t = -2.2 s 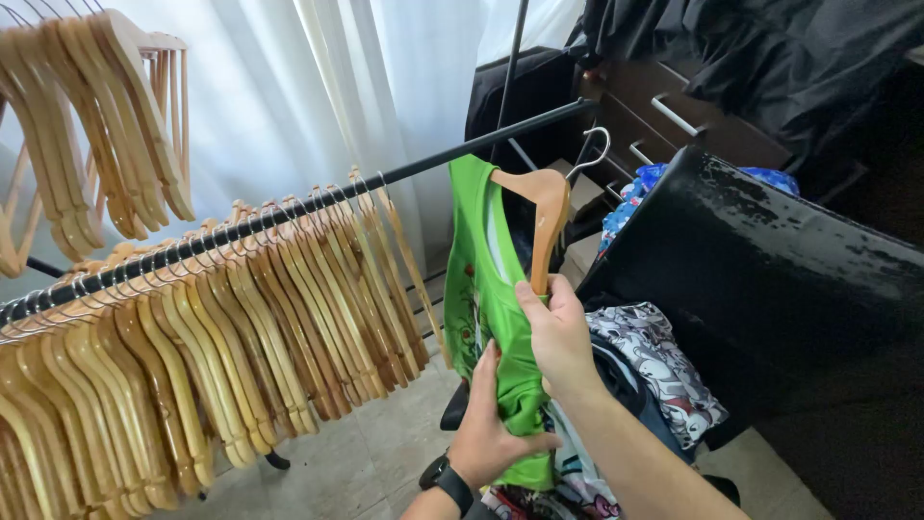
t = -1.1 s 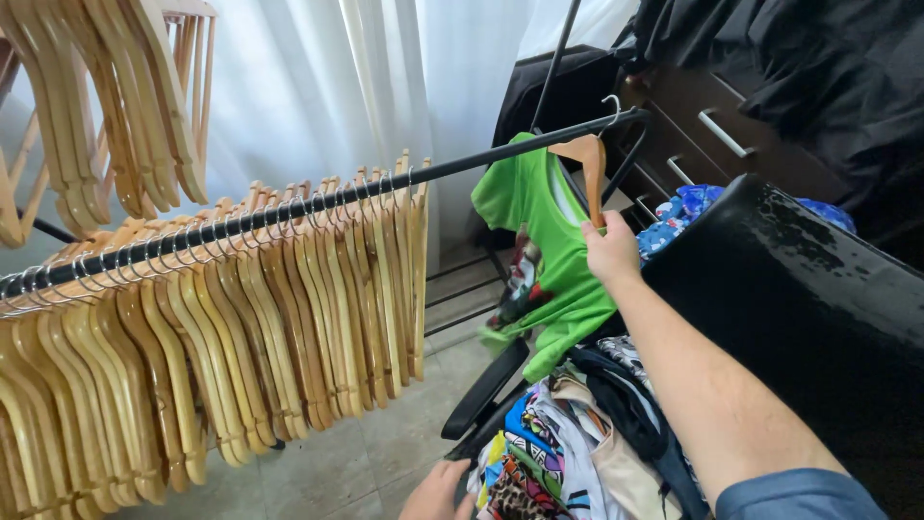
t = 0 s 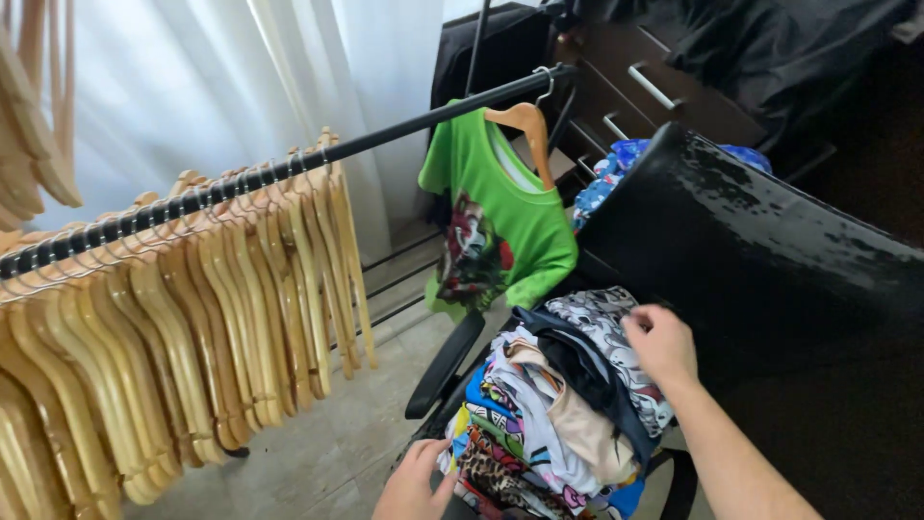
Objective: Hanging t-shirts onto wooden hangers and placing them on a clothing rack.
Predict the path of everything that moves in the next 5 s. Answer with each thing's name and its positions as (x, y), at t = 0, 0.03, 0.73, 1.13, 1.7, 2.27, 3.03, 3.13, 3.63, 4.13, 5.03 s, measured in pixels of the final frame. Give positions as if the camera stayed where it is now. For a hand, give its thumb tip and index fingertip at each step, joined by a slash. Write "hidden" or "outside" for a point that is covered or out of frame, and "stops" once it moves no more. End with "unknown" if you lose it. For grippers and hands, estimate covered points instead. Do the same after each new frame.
white and grey cartoon-patterned t-shirt: (603, 329) (612, 333) (674, 356) hidden outside outside hidden hidden outside hidden outside
left hand: (455, 477)/(449, 442) (460, 477)/(452, 444) (526, 461)/(521, 426) (505, 447)/(503, 414) outside outside outside outside outside outside outside
right hand: (629, 315)/(638, 309) (630, 334)/(640, 326) (685, 332)/(682, 331) (697, 338)/(673, 339) (420, 484)/(411, 469) outside outside outside outside outside outside

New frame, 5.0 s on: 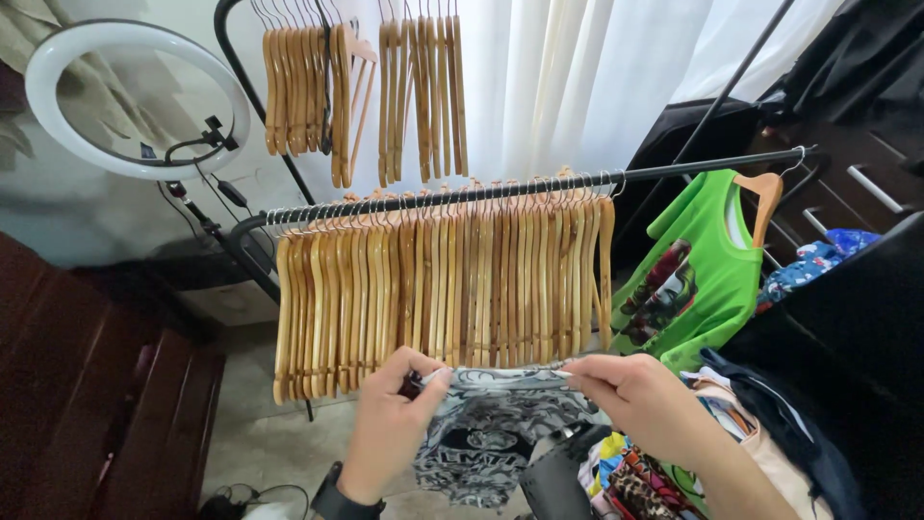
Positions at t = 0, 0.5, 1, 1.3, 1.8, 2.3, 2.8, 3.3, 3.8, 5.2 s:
white and grey cartoon-patterned t-shirt: (494, 430) (508, 421) (502, 423) (497, 417) (528, 414) (510, 423) (515, 412) (494, 399) (479, 424) (478, 445)
wooden hanger: (606, 214) (606, 214) (606, 214) (606, 214) (606, 214) (606, 214) (606, 214) (636, 210) (802, 384) (716, 323)
left hand: (445, 374)/(437, 383) (448, 365)/(427, 371) (423, 350)/(411, 357) (406, 345)/(390, 353) (420, 376)/(404, 366) (447, 393)/(423, 383) (469, 376)/(462, 358) (483, 362)/(476, 352) (480, 361)/(478, 357) (504, 372)/(502, 380)
right hand: (572, 383)/(567, 371) (587, 363)/(588, 357) (588, 456)/(596, 420) (608, 423)/(596, 398) (611, 370)/(606, 358) (607, 378)/(616, 387) (612, 279)/(618, 266) (636, 259)/(641, 255) (772, 411)/(759, 403) (667, 379)/(662, 345)

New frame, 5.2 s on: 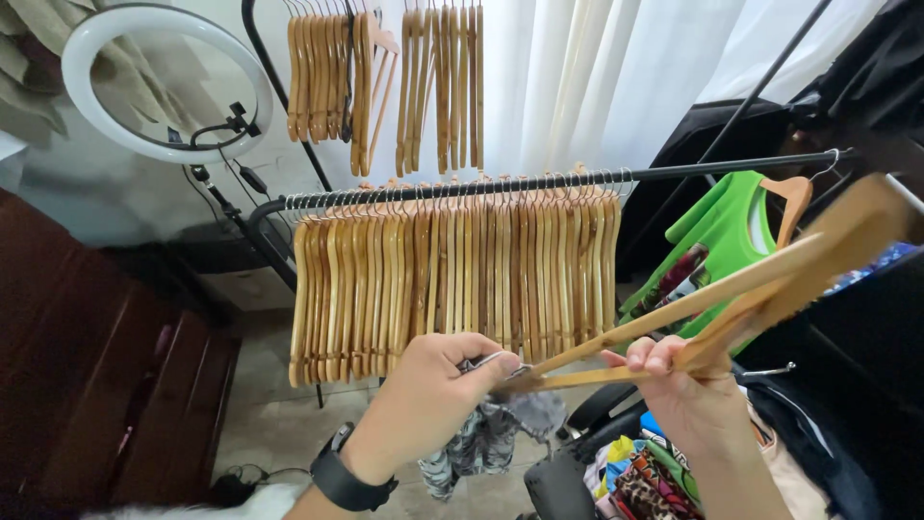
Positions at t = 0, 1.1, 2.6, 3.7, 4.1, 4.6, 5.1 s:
white and grey cartoon-patterned t-shirt: (484, 433) (489, 414) (547, 424) (587, 447) (625, 466) (672, 458) (669, 322)
wooden hanger: (736, 325) (621, 385) (693, 364) (673, 418) (724, 409) (744, 379) (776, 207)
left hand: (513, 362)/(511, 370) (475, 331)/(481, 339) (466, 380)/(464, 373) (526, 410)/(525, 385) (547, 427)/(547, 382) (543, 466)/(545, 423) (556, 477)/(554, 437)
right hand: (680, 381)/(677, 346) (617, 403)/(607, 387) (668, 386)/(661, 365) (676, 462)/(690, 455) (729, 481)/(742, 485) (757, 442)/(753, 442) (748, 252)/(750, 254)

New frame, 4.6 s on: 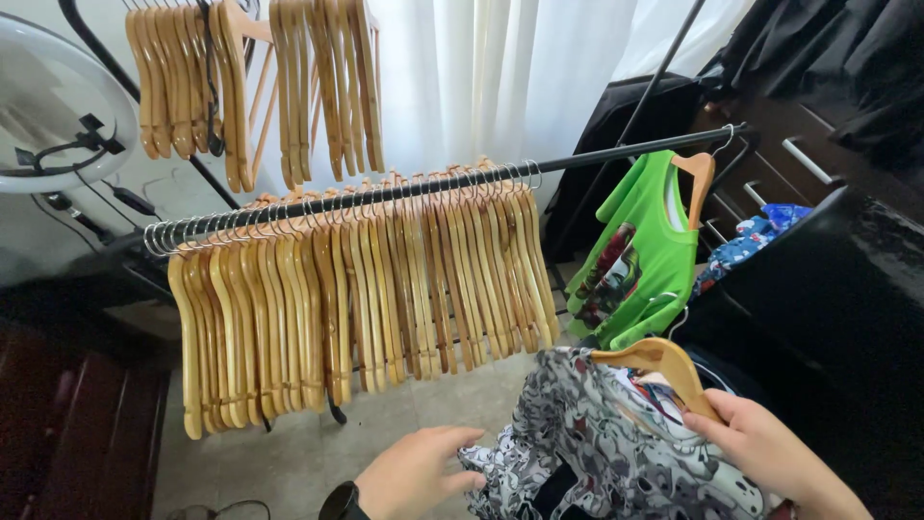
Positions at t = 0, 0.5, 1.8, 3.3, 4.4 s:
white and grey cartoon-patterned t-shirt: (606, 448) (597, 307) (615, 262) stops
wooden hanger: (664, 361) (681, 186) (680, 170) stops
navy t-shirt with white print: (722, 376) (722, 376) (722, 376) (722, 376) (533, 446)
left hand: (479, 483)/(480, 435) (495, 489)/(493, 445) (483, 497)/(501, 476) (598, 475)/(597, 452) (515, 453)/(526, 437)
right hand: (682, 418)/(679, 417) (660, 232)/(663, 233) (594, 308)/(589, 275) (716, 409)/(761, 384) (522, 516)/(518, 503)

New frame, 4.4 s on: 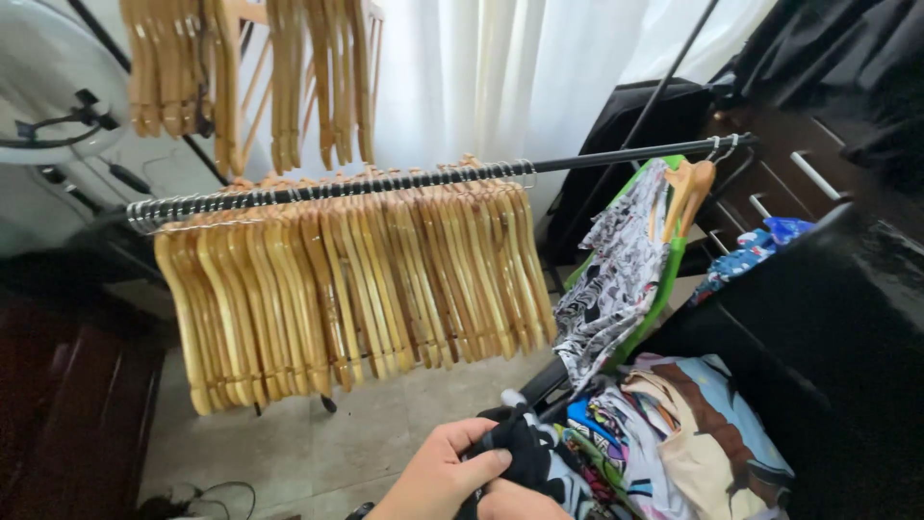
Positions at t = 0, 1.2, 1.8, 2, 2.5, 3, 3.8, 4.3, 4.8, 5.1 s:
navy t-shirt with white print: (523, 455) (408, 461) (411, 445) (411, 437) (449, 446) (448, 448) (397, 462) (418, 455) (435, 461) (435, 473)
wooden hanger: (521, 205) (521, 205) (521, 205) (521, 205) (521, 205) (521, 205) (554, 200) (707, 314) (748, 409) (742, 441)
left hand: (504, 460)/(516, 444) (380, 396)/(392, 404) (346, 390)/(360, 392) (334, 393)/(352, 388) (387, 409)/(372, 403) (391, 420)/(393, 400) (412, 428)/(409, 411) (418, 407)/(410, 401) (442, 414)/(439, 407) (449, 434)/(446, 427)
right hand: outside/(504, 512) (436, 486)/(463, 473) (476, 448)/(477, 419) (495, 441)/(504, 414) (499, 423)/(536, 413) (526, 370)/(535, 375) (564, 252)/(562, 249) (696, 363)/(699, 365) (776, 433)/(728, 424) (728, 451)/(728, 415)

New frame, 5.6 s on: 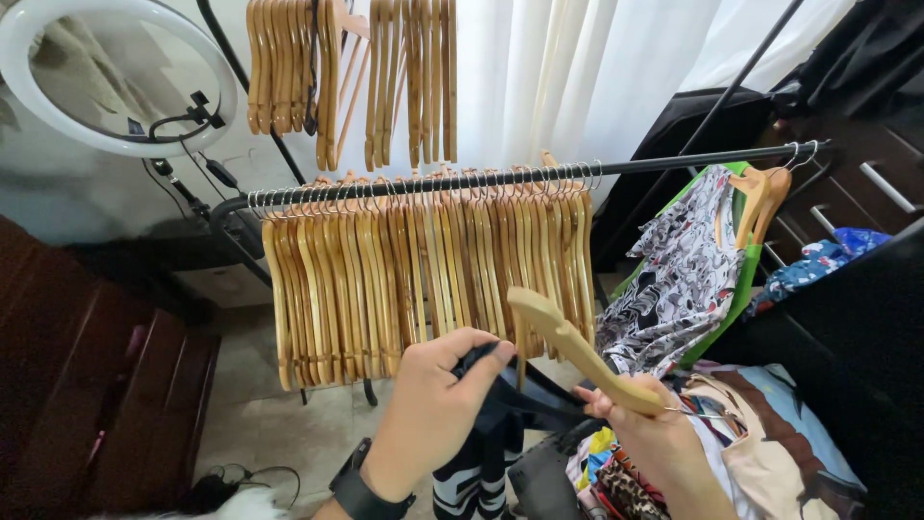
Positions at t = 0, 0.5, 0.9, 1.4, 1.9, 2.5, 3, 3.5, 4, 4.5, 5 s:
navy t-shirt with white print: (494, 433) (515, 412) (540, 418) (580, 436) (604, 443) (620, 446) (651, 447) (726, 473) (752, 418) (649, 255) (662, 278)
wooden hanger: (628, 393) (645, 401) (663, 408) (629, 391) (686, 358) (738, 372) (786, 384) (889, 417) (904, 292) (741, 168) (736, 171)
left hand: (505, 354)/(503, 356) (437, 337)/(442, 338) (437, 342)/(433, 341) (530, 385)/(524, 378) (489, 388)/(497, 373) (453, 407)/(467, 374) (509, 392)/(528, 355) (632, 370)/(636, 347) (672, 346)/(631, 298) (669, 343)/(647, 327) (640, 370)/(613, 343)
right hand: (613, 410)/(619, 403) (634, 414)/(623, 400) (644, 433)/(639, 413) (597, 419)/(595, 398) (640, 384)/(650, 376) (690, 384)/(692, 371) (742, 403)/(746, 386) (843, 468)/(830, 428) (855, 346)/(841, 347) (710, 188)/(702, 194) (720, 187)/(724, 197)

